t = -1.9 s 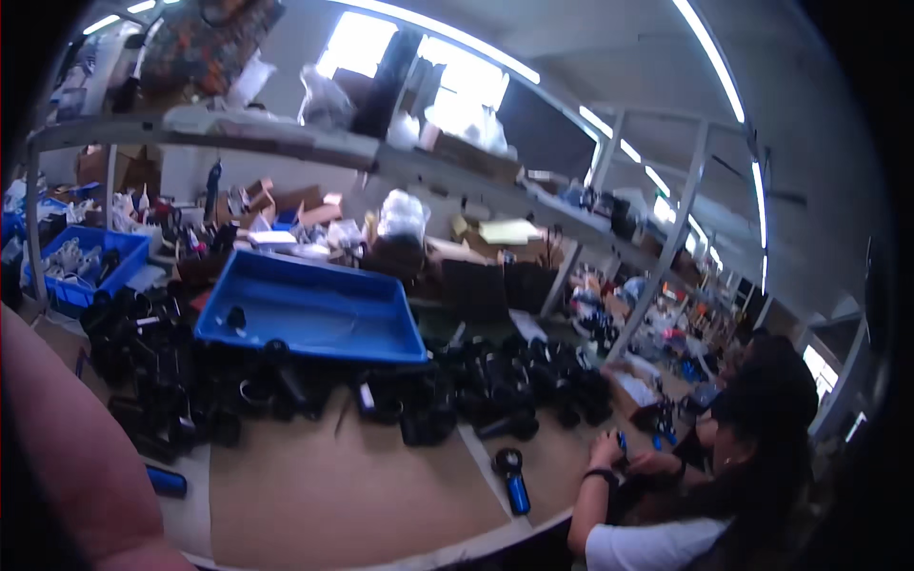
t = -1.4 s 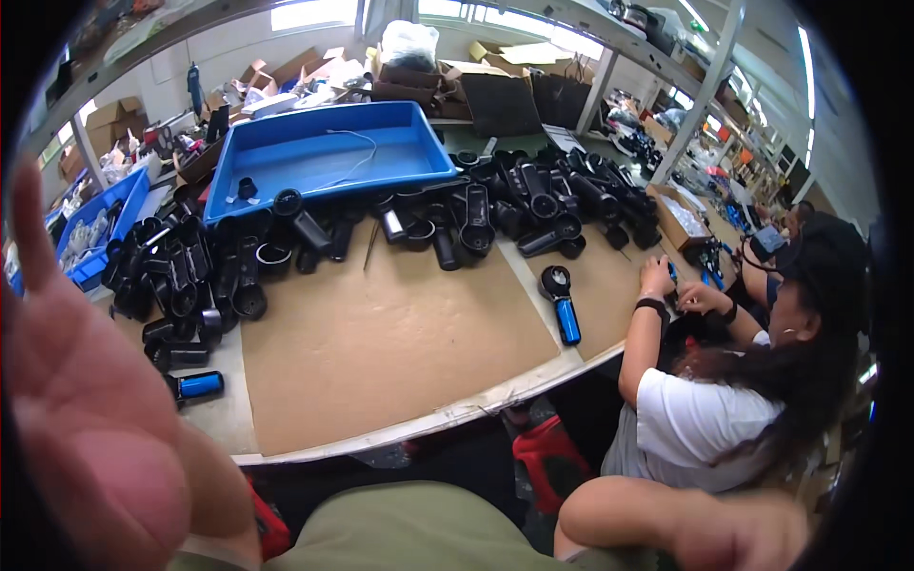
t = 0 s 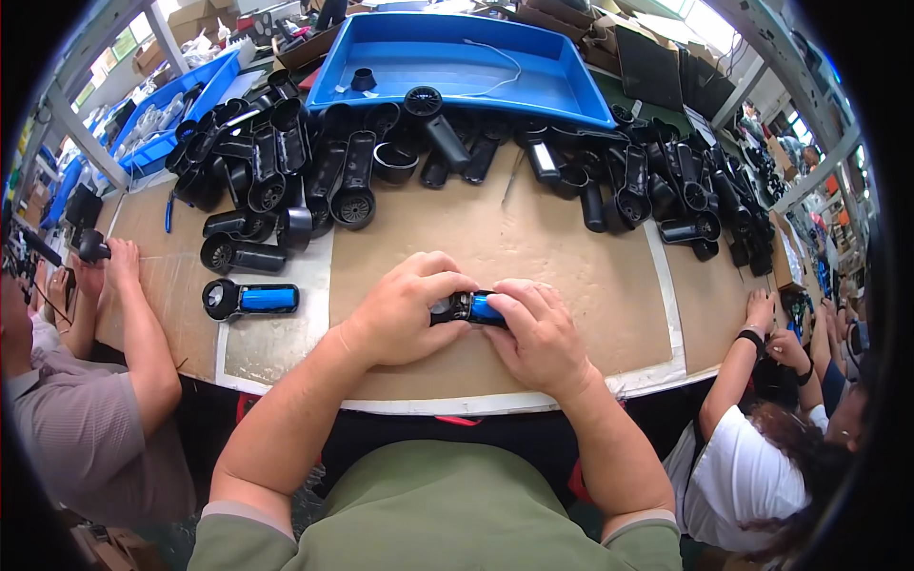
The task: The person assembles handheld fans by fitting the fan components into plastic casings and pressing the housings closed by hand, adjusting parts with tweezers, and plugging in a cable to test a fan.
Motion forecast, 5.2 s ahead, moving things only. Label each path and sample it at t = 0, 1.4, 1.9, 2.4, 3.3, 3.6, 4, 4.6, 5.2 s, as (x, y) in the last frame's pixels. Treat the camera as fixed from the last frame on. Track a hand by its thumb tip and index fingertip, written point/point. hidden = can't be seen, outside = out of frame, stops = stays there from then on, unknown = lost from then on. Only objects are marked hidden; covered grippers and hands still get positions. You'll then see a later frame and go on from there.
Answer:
black fan body with blue battery: (466, 307) (469, 302) (468, 305) (469, 276) (445, 242) (444, 241) (439, 244) (436, 240) (446, 242)
left hand: (458, 325)/(474, 294) (442, 316)/(450, 290) (442, 324)/(465, 288) (462, 250)/(467, 257) (408, 243)/(426, 245) (431, 232)/(442, 240) (428, 228)/(443, 234) (439, 221)/(447, 229) (439, 217)/(445, 227)
right hand: (491, 327)/(490, 291) (468, 323)/(463, 287) (471, 320)/(463, 287) (498, 282)/(491, 253) (443, 267)/(447, 251) (461, 263)/(458, 242) (464, 260)/(461, 240) (442, 269)/(432, 240) (471, 255)/(470, 217)

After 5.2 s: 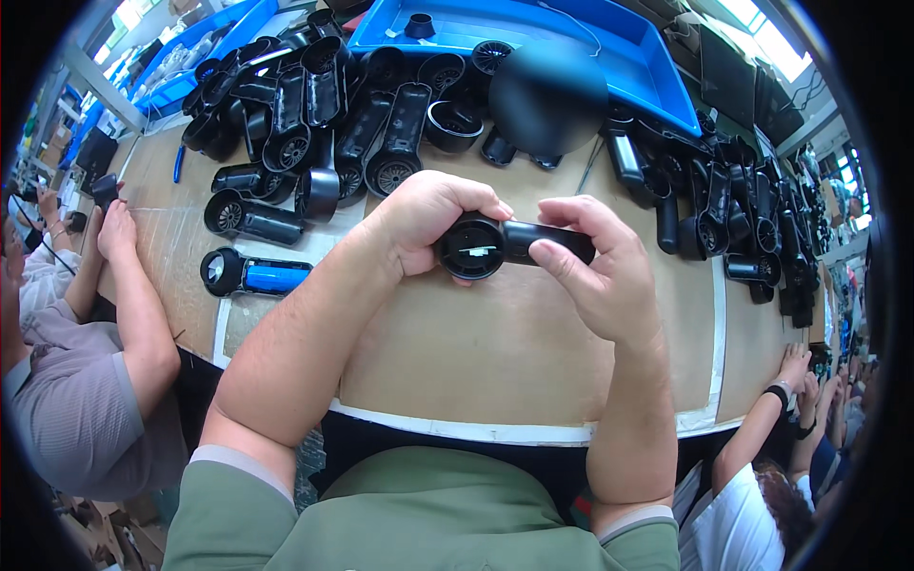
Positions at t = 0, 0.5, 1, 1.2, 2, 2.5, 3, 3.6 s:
black fan body with blue battery: (507, 244) (503, 242) (499, 241) (499, 242) (500, 244) (521, 274) (516, 279) (528, 282)
left hand: (497, 203)/(502, 216) (498, 200)/(500, 215) (498, 201)/(499, 215) (499, 200)/(500, 215) (495, 206)/(501, 219) (496, 282)/(524, 271) (500, 294)/(518, 264) (518, 293)/(530, 270)
right hand: (530, 259)/(536, 211) (525, 254)/(525, 232) (525, 250)/(522, 234) (524, 251)/(524, 235) (529, 260)/(527, 236) (552, 303)/(546, 263) (547, 306)/(546, 281) (726, 234)/(721, 241)

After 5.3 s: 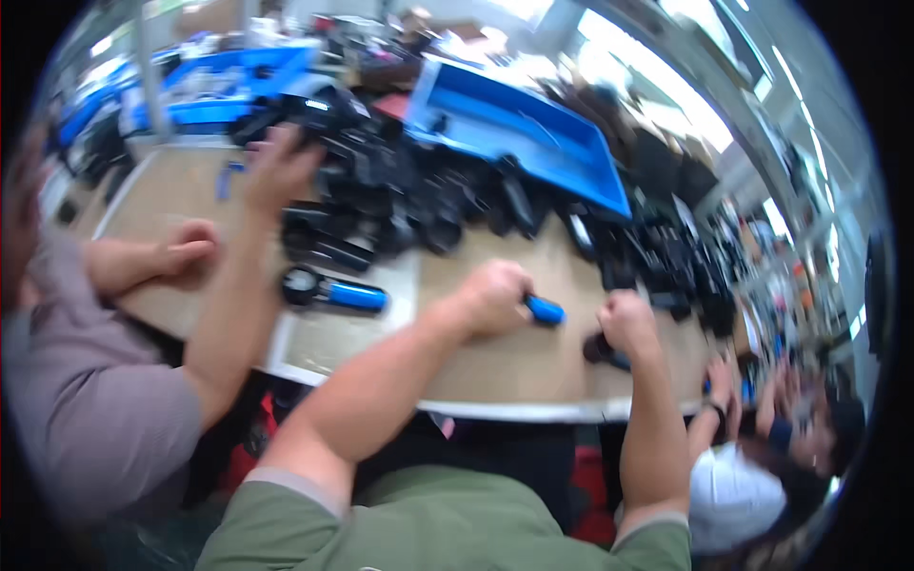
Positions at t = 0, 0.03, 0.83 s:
right hand: (606, 321)/(610, 315) (606, 321)/(610, 311) (591, 365)/(601, 350)

